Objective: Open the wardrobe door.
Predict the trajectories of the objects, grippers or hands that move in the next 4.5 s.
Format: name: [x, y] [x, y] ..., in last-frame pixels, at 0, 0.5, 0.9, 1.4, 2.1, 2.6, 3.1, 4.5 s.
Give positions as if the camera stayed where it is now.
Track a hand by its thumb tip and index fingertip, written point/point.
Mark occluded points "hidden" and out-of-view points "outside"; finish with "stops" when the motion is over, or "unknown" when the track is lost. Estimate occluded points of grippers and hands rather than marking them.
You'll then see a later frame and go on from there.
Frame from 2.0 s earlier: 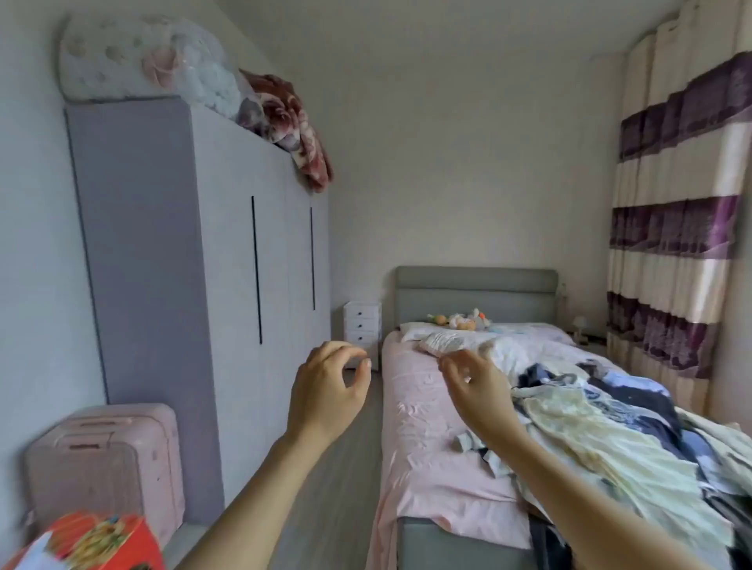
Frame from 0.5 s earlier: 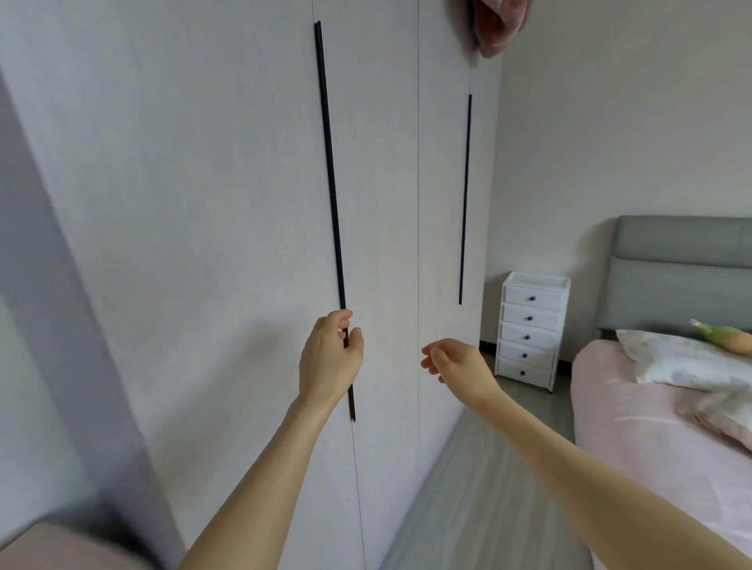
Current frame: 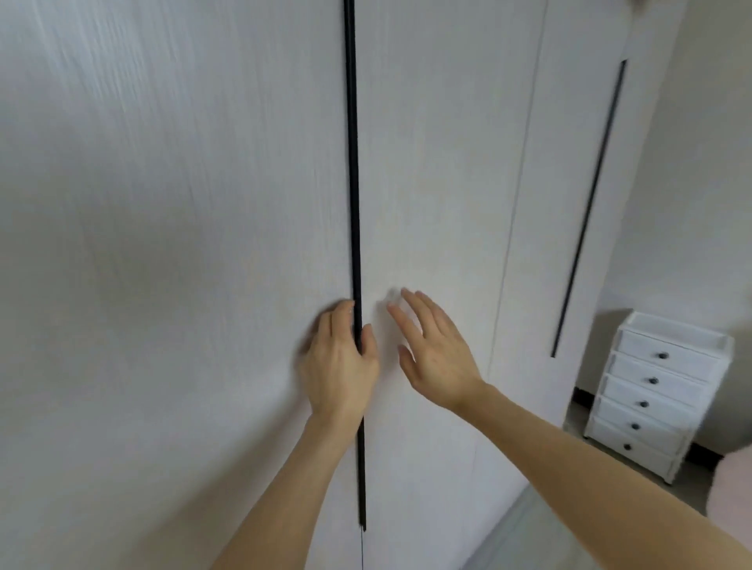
wardrobe door with long black handle: [182, 282] [85, 363] [96, 456] outside outside outside outside hidden
plain wardrobe door without handle: [435, 259] [435, 259] [435, 259] [435, 259] [435, 259] [435, 259] [475, 277] [673, 270]
left hand: [363, 328]/[350, 307] [370, 322]/[360, 312] [467, 476]/[497, 469] unknown
right hand: [407, 349]/[395, 307] [414, 351]/[384, 310] [456, 480]/[418, 460] unknown

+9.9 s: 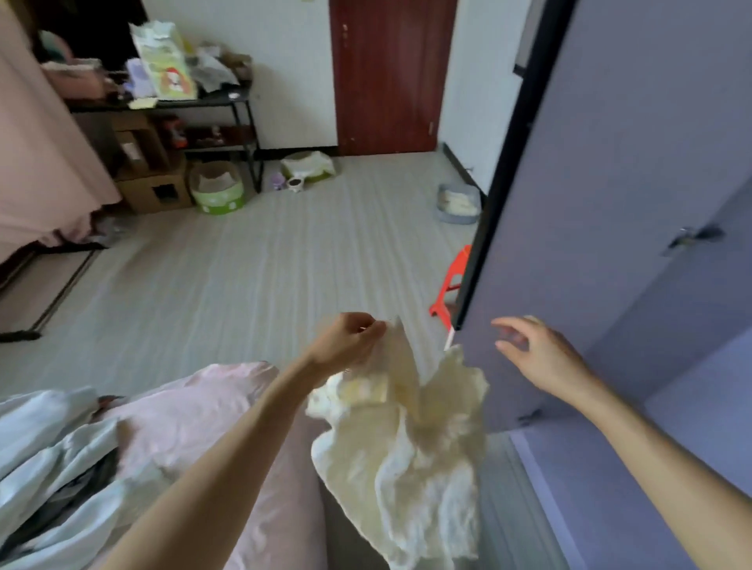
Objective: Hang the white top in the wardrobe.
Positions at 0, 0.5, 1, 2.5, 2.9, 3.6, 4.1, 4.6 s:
white short-sleeved top with bear decoration: [402, 447] [545, 422] [709, 393] outside [733, 317] [744, 322] outside outside
left hand: [381, 324]/[372, 345] [595, 307]/[611, 316] [654, 336]/[643, 348] outside outside outside outside outside
right hand: [497, 341]/[490, 327] [552, 410]/[554, 387] outside outside outside outside outside outside

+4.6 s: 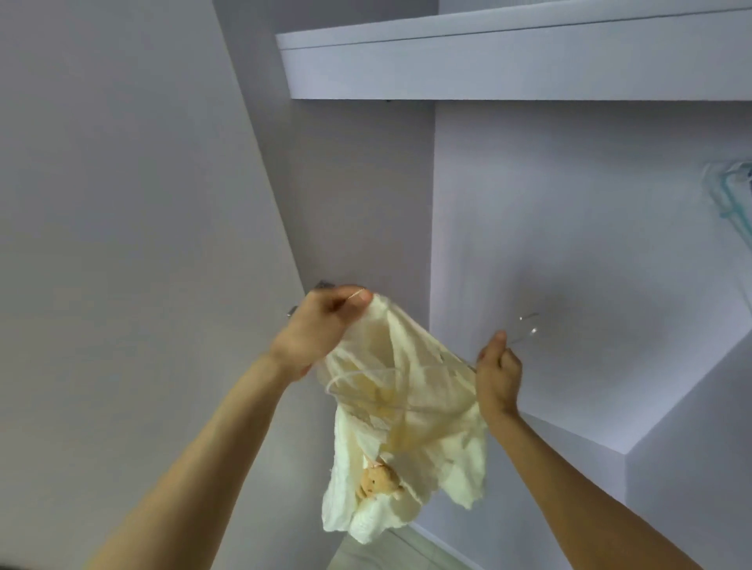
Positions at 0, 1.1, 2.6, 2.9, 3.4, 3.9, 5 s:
white short-sleeved top with bear decoration: [397, 417] [413, 425] [438, 413] [434, 419] [443, 409] [400, 405] [426, 425]
white wire hanger: [464, 376] [486, 330] [480, 312] [475, 314] [463, 314] [416, 299] [428, 316]
left hand: [368, 295]/[377, 319] [352, 382]/[337, 369] [368, 340]/[373, 340] [358, 330]/[367, 329] [369, 327]/[370, 327] [329, 316]/[332, 323] [340, 326]/[345, 333]
right hand: [501, 330]/[486, 361] [506, 294]/[507, 311] [502, 271]/[502, 293] [491, 276]/[492, 297] [472, 282]/[474, 301] [512, 327]/[521, 293] [587, 333]/[576, 319]

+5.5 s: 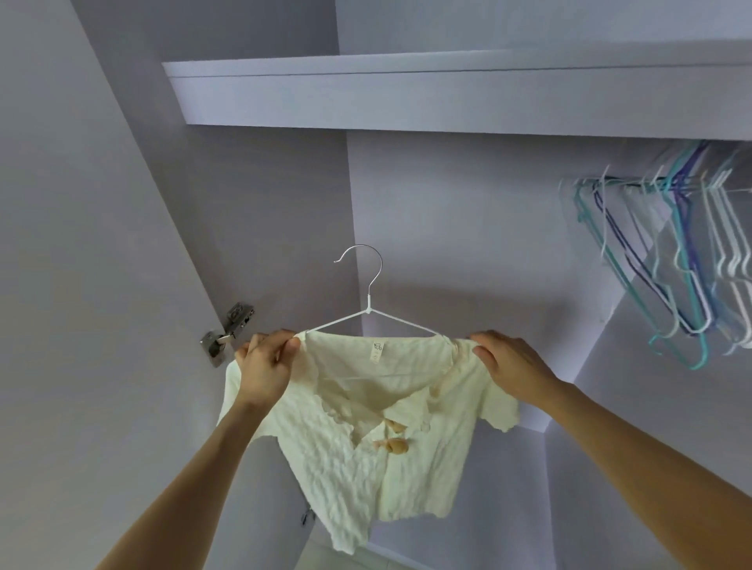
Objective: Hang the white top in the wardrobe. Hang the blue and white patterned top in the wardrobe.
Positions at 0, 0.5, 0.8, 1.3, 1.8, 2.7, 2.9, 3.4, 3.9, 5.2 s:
white short-sleeved top with bear decoration: [376, 423] [433, 411] [319, 339] [289, 303] [256, 314] [85, 467] stops
white wire hanger: [369, 320] [383, 288] [345, 211] [319, 169] [302, 174] hidden hidden hidden hidden hidden
left hand: [291, 339]/[296, 341] [316, 300]/[303, 273] [263, 216]/[251, 168] [262, 179]/[241, 101] [255, 181]/[238, 102] outside unknown
right hand: [475, 346]/[467, 341] [460, 330]/[477, 341] [402, 272]/[399, 289] [346, 233]/[346, 223] [311, 239]/[316, 247] outside outside unknown

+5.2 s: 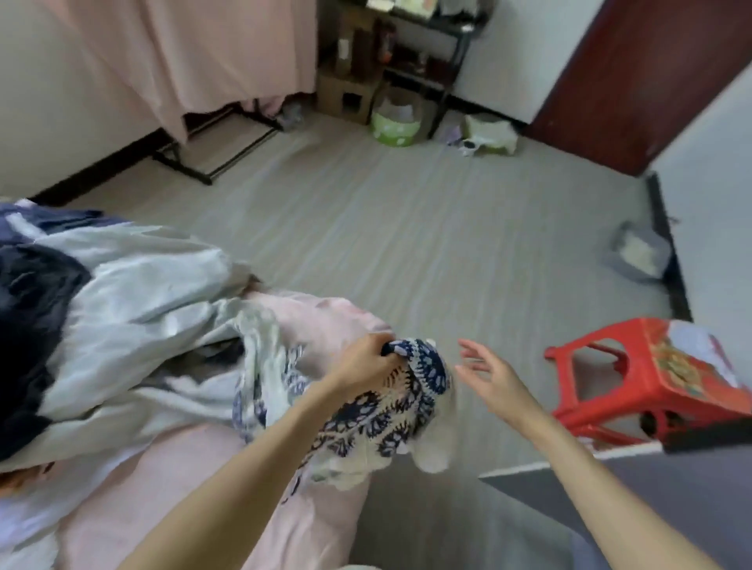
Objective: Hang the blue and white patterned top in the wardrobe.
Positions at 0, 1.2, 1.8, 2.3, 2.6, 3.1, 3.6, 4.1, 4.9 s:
blue and white patterned crochet top: [376, 417] outside outside outside outside outside outside outside outside
left hand: [401, 352]/[398, 364] outside outside outside outside outside outside outside outside
right hand: [448, 368]/[451, 340] outside unknown

